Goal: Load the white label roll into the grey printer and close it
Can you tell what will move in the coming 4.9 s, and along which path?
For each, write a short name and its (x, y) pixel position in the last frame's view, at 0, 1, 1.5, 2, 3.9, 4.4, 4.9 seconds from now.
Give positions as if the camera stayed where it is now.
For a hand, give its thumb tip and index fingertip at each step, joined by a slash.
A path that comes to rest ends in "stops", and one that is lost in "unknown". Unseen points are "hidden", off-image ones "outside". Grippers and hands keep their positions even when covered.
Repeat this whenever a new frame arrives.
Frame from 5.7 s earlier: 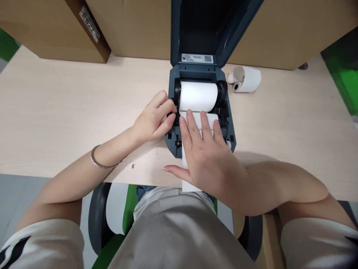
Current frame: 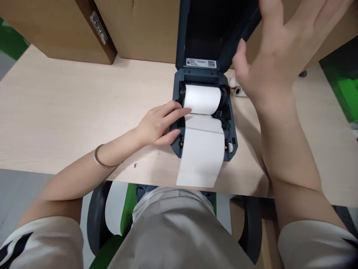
large white label roll: (202, 99) (209, 79) (223, 86) (235, 92) (244, 101) stops
small white paper roll: (238, 90) (238, 90) (238, 90) hidden hidden (201, 98) (202, 108)
left hand: (178, 134)/(192, 112) (178, 134)/(181, 114) (179, 134)/(181, 115) (179, 133)/(183, 115) (178, 134)/(184, 114) (178, 134)/(185, 114) (178, 135)/(182, 117)

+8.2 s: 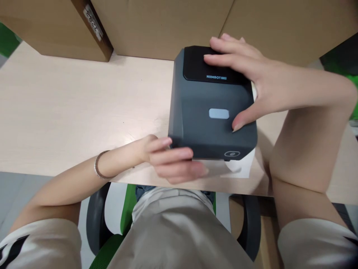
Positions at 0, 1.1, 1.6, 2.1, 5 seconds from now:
grey printer's hinged lid: (214, 103) (211, 101) (216, 62) (223, 14) (218, 20)
left hand: (187, 163)/(197, 151) (188, 167)/(200, 161) (195, 168)/(201, 173) (197, 167)/(201, 167) (181, 124)/(177, 115)
right hand: (234, 122)/(204, 57) (210, 159)/(194, 99) unknown

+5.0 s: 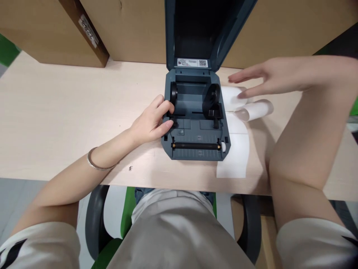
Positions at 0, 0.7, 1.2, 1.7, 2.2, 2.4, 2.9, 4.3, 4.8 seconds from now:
grey printer's hinged lid: (202, 28) (202, 28) (202, 28) (202, 28) (202, 28) (202, 28) (202, 28) hidden (216, 94)
large white label roll: (234, 98) (218, 92) (201, 85) (195, 91) (189, 99) (186, 100) (193, 99) stops
left hand: (174, 126)/(171, 117) (173, 125)/(171, 117) (172, 125)/(170, 116) (173, 124)/(170, 116) (173, 125)/(171, 117) (173, 125)/(172, 117) (173, 125)/(171, 117) (185, 165)/(182, 172) (187, 173)/(187, 176)

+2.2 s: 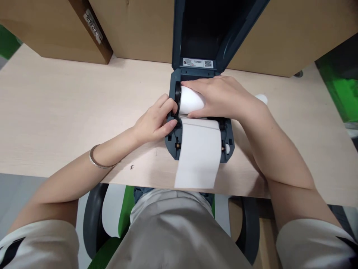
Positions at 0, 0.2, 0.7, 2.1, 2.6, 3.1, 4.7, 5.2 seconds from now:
grey printer's hinged lid: (211, 28) (211, 28) (211, 28) hidden (221, 95) (211, 106) hidden hidden
left hand: (177, 125)/(175, 117) (178, 125)/(175, 116) (177, 125)/(175, 116) (187, 166)/(184, 172) (189, 173)/(189, 176) (187, 156)/(180, 144) unknown
right hand: (190, 114)/(181, 88) (184, 112)/(179, 88) (183, 152)/(184, 119) unknown

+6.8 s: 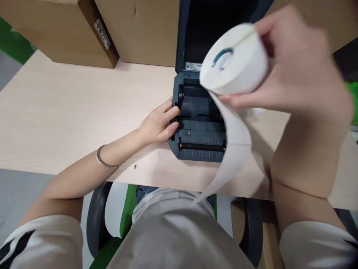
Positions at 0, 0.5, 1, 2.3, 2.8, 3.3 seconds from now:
large white label roll: (235, 60) (248, 75) (242, 85) (237, 94) stops
right hand: (221, 97)/(239, 45) (237, 97)/(249, 66) (231, 102)/(238, 81) (247, 105)/(245, 102) unknown

